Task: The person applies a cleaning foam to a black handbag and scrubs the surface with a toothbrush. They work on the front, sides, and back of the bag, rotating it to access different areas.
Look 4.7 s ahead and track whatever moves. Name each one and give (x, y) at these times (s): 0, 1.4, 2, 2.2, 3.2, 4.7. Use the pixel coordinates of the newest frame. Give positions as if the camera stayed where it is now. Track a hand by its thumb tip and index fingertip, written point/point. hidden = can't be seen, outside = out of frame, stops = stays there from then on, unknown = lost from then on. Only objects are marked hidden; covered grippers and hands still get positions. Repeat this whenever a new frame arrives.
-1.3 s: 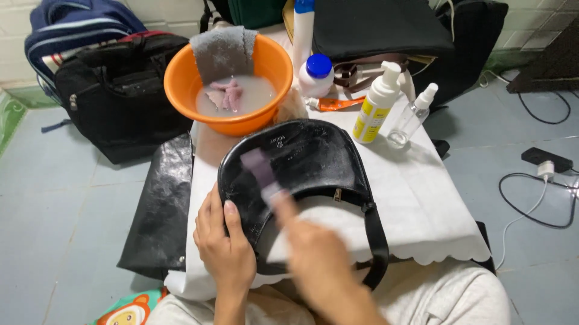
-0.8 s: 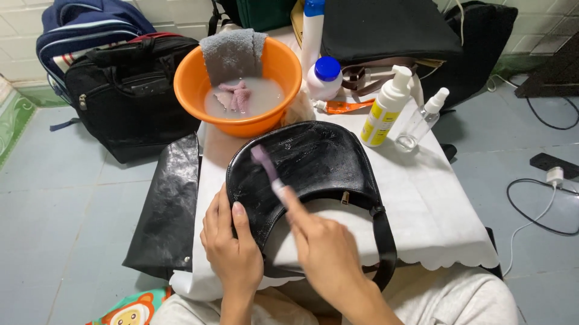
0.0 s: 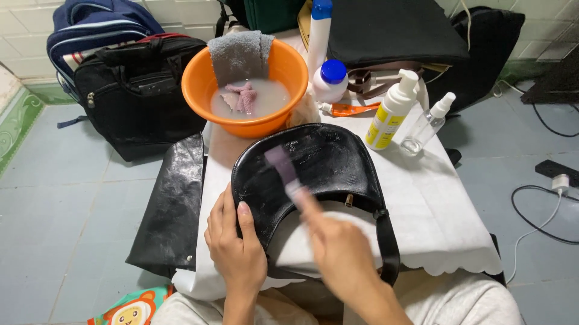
purple and white toothbrush: (291, 183) (303, 173) (262, 192) (303, 161) (289, 255) (431, 232)
left hand: (241, 209)/(230, 185) (241, 209)/(231, 185) (242, 211)/(232, 187) (243, 209)/(231, 187) (233, 211)/(232, 185) (271, 235)/(231, 204)
right hand: (310, 230)/(296, 189) (325, 207)/(313, 174) (282, 226)/(269, 198) (305, 212)/(295, 174) (331, 287)/(306, 260) (443, 268)/(436, 252)

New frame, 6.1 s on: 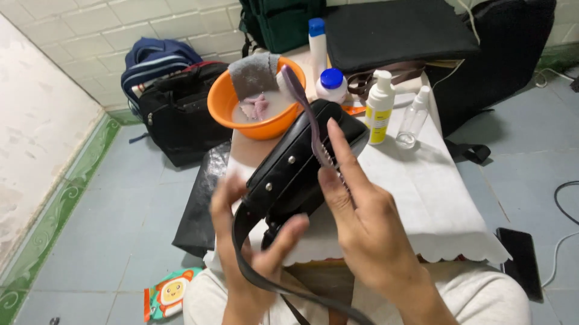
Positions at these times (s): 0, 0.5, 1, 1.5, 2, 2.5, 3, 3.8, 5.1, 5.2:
black leather handbag: (303, 167) (299, 164) (291, 164) (290, 170) (277, 182) (260, 216) (253, 229) (246, 266) (280, 199) (277, 196)
purple and white toothbrush: (317, 144) (309, 189) (290, 209) (307, 204) (287, 215) (319, 193) (295, 220) (302, 226) (314, 229) (332, 210)
left hand: (301, 224)/(239, 183) (267, 183)/(245, 166) (257, 194)/(238, 175) (259, 203)/(243, 189) (239, 227)/(229, 216) (217, 281)/(201, 290) (195, 307)/(180, 313) (192, 321)/(186, 289) (268, 252)/(221, 219) (245, 252)/(222, 222)
right hand: (324, 177)/(330, 121) (362, 239)/(323, 195) (345, 257)/(303, 215) (354, 245)/(322, 210) (353, 254)/(304, 220) (367, 249)/(326, 204) (345, 275)/(308, 229) (352, 274)/(317, 233) (342, 245)/(328, 223) (356, 235)/(343, 207)

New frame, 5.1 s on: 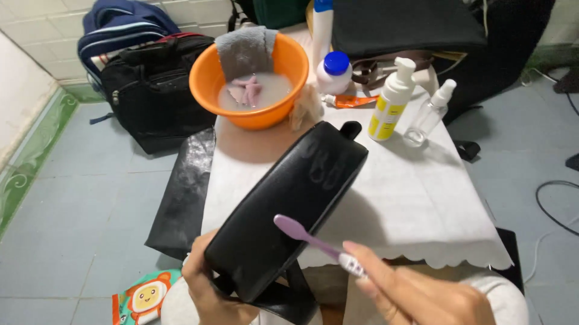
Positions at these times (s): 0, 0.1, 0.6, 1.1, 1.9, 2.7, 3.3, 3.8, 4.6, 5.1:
black leather handbag: (285, 209) (284, 208) (319, 241) (323, 235) (321, 236) (321, 233) (312, 227) (308, 199) (296, 162) (290, 144)
purple and white toothbrush: (335, 254) (355, 229) (401, 208) (355, 283) (294, 299) (272, 284) (436, 211) (352, 222) (291, 236) (274, 215)
left hand: (271, 273)/(214, 236) (248, 282)/(215, 239) (279, 273)/(286, 276) (278, 273)/(287, 278) (255, 275)/(249, 253) (277, 276)/(231, 253) (251, 265)/(232, 223) (256, 249)/(232, 206) (252, 233)/(226, 183) (258, 212)/(223, 191)
right hand: (370, 275)/(351, 247) (385, 261)/(369, 227) (433, 234)/(414, 207) outside/(360, 279) outside/(298, 295) outside/(282, 285) (452, 241)/(447, 213) (373, 260)/(366, 237) (317, 272)/(304, 244) (304, 255)/(290, 226)

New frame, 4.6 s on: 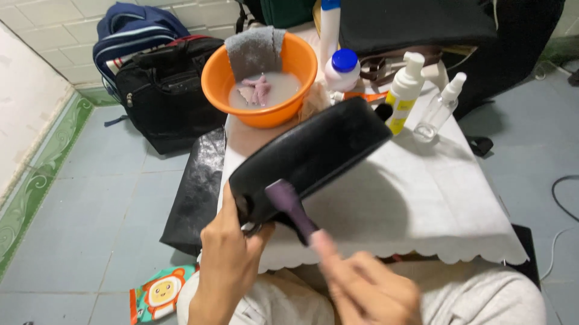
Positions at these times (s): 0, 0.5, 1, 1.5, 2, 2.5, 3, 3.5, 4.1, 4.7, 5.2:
black leather handbag: (309, 158) (303, 141) (317, 143) (317, 146) (317, 148) (319, 155) (320, 171) (292, 200) (271, 217) (236, 265) (235, 263)
purple and white toothbrush: (306, 227) (289, 208) (292, 196) (276, 226) (300, 203) (360, 162) (334, 204) (387, 187) (364, 203) (298, 281) (298, 289)
left hand: (267, 227)/(241, 179) (271, 208)/(238, 186) (260, 212)/(247, 211) (248, 219)/(250, 209) (258, 214)/(247, 199) (267, 213)/(247, 156) (277, 229)/(244, 193) (234, 251)/(215, 226) (212, 259)/(195, 241) (193, 288)/(149, 285) (198, 305)/(159, 289)
right hand: (331, 264)/(320, 235) (319, 248)/(305, 218) (328, 220)/(303, 199) (301, 251)/(286, 229) (328, 231)/(310, 204) (381, 200)/(374, 167) (354, 239)/(351, 209) (400, 227)/(402, 197) (382, 248)/(382, 217) (320, 311)/(307, 284) (341, 298)/(338, 265)

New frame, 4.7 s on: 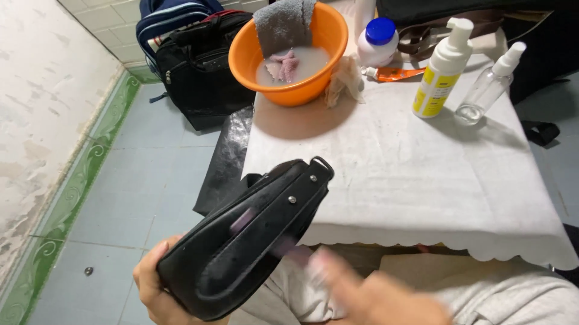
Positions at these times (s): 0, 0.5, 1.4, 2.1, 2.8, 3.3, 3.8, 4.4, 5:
black leather handbag: (244, 237) (245, 235) (227, 254) (280, 237) (289, 228) (289, 229) (288, 226) (297, 206) (304, 197)
purple and white toothbrush: (303, 257) (301, 265) (307, 267) (355, 256) (398, 235) (383, 224) (402, 242) (374, 232) (380, 204)
left hand: (204, 253)/(164, 246) (208, 269)/(175, 250) (173, 287)/(156, 272) (253, 284)/(243, 267) (273, 262)/(281, 267) (279, 271)/(290, 269) (277, 268)/(287, 268) (273, 232)/(278, 216) (290, 240)/(316, 210)
right hand: (323, 288)/(310, 261) (345, 278)/(342, 246) (346, 270)/(350, 237) (399, 266)/(387, 236) (424, 283)/(413, 238) (419, 256)/(398, 222) (428, 277)/(413, 244) (380, 270)/(383, 239) (383, 235)/(381, 206)

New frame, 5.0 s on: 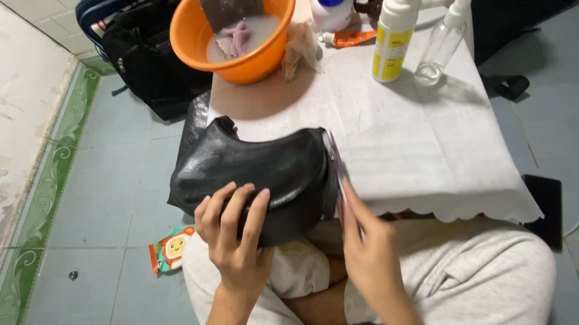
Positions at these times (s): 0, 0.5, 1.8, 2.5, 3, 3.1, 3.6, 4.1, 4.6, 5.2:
black leather handbag: (253, 182) (252, 173) (254, 167) (252, 169) (243, 169) (231, 170) (258, 173) (272, 171) (263, 176) (271, 173)
purple and white toothbrush: (342, 179) (339, 177) (329, 218) (338, 170) (333, 211) (338, 200) (365, 190) (342, 156) (284, 120) (285, 72)
left hand: (243, 228)/(266, 195) (246, 218)/(266, 186) (246, 214)/(266, 178) (248, 212)/(269, 180) (221, 200)/(214, 180) (208, 212)/(168, 187) (236, 175)/(181, 158) (240, 198)/(194, 184) (235, 206)/(201, 200) (216, 161)/(188, 151)
right hand: (347, 210)/(344, 181) (341, 214)/(341, 182) (331, 260)/(338, 230) (339, 209)/(345, 174) (332, 261)/(341, 234) (337, 244)/(346, 213) (348, 236)/(358, 206) (345, 204)/(350, 178) (301, 145)/(306, 126) (318, 95)/(326, 77)

